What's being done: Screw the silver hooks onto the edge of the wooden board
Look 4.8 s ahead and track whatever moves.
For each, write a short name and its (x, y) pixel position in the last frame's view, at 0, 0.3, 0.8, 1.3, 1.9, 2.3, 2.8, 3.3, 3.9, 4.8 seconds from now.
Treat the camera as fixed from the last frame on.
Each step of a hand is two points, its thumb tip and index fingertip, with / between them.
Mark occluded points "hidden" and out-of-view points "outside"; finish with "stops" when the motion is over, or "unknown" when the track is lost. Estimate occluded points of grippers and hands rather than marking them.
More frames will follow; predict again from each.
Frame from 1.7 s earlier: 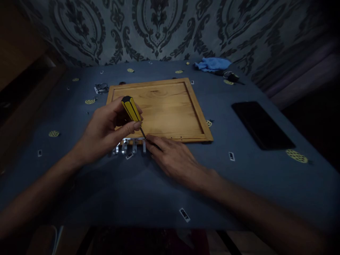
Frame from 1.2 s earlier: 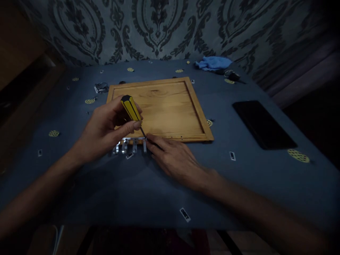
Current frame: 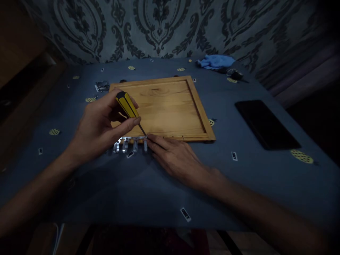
left hand: (151, 121)/(138, 114) (153, 124)/(138, 118) (153, 124)/(139, 118) (149, 121)/(141, 113) (147, 116)/(141, 116) (148, 115)/(139, 107) (147, 117)/(138, 102) (149, 119)/(139, 99) (146, 115)/(132, 96) (149, 121)/(135, 104)

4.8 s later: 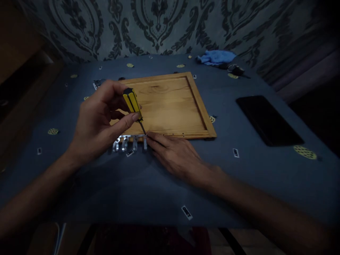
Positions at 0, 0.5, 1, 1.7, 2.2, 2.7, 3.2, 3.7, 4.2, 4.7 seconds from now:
left hand: (148, 117)/(134, 101) (144, 115)/(142, 105) (159, 118)/(138, 107) (153, 117)/(141, 103) (156, 117)/(149, 107) (156, 119)/(144, 106) (156, 120)/(145, 108) (152, 117)/(148, 105) (152, 118)/(145, 97) (152, 118)/(150, 105)

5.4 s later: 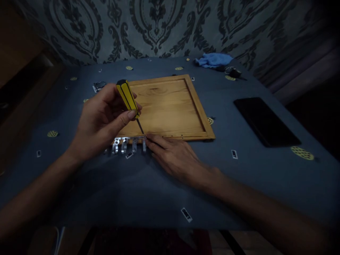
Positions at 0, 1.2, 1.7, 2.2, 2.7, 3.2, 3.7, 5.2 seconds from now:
yellow and black screwdriver: (132, 106) (134, 112) (137, 112) (137, 111) (135, 114) (137, 112) stops
left hand: (142, 114)/(137, 100) (150, 120)/(143, 110) (150, 120)/(141, 102) (151, 121)/(142, 107) (153, 123)/(144, 115) (151, 122)/(141, 106) (147, 119)/(143, 101) (147, 120)/(145, 104)

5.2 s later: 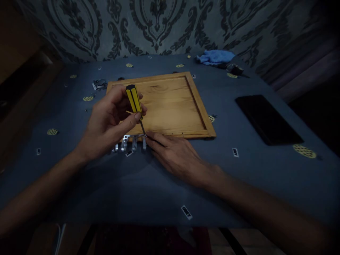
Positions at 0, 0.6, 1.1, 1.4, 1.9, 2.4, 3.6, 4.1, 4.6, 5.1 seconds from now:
left hand: (147, 118)/(146, 101) (152, 120)/(146, 101) (146, 112)/(137, 93) (148, 115)/(141, 95) (149, 116)/(141, 99) (150, 117)/(143, 100) (149, 119)/(143, 109) (149, 118)/(146, 103) (149, 119)/(143, 104) (148, 121)/(140, 107)

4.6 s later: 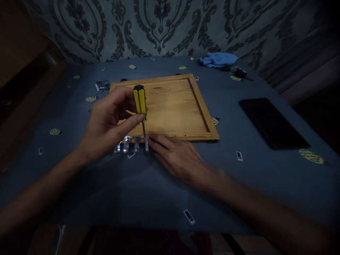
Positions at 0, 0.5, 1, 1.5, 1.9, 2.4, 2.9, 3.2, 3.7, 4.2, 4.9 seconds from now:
left hand: (153, 121)/(147, 106) (151, 123)/(143, 109) (156, 120)/(141, 107) (155, 122)/(144, 108) (155, 123)/(145, 109) (160, 123)/(149, 111) (162, 120)/(152, 110) (162, 120)/(149, 112) (159, 120)/(151, 107) (157, 121)/(148, 103) (154, 117)/(146, 100)

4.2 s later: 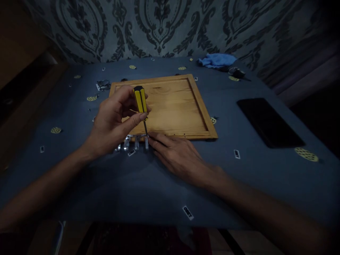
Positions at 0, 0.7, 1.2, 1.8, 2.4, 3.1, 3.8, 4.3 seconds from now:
left hand: (157, 118)/(148, 101) (154, 114)/(146, 98) (154, 117)/(147, 101) (156, 120)/(148, 109) (155, 118)/(149, 100) (152, 115)/(147, 94) (152, 120)/(149, 97) (157, 118)/(151, 102)

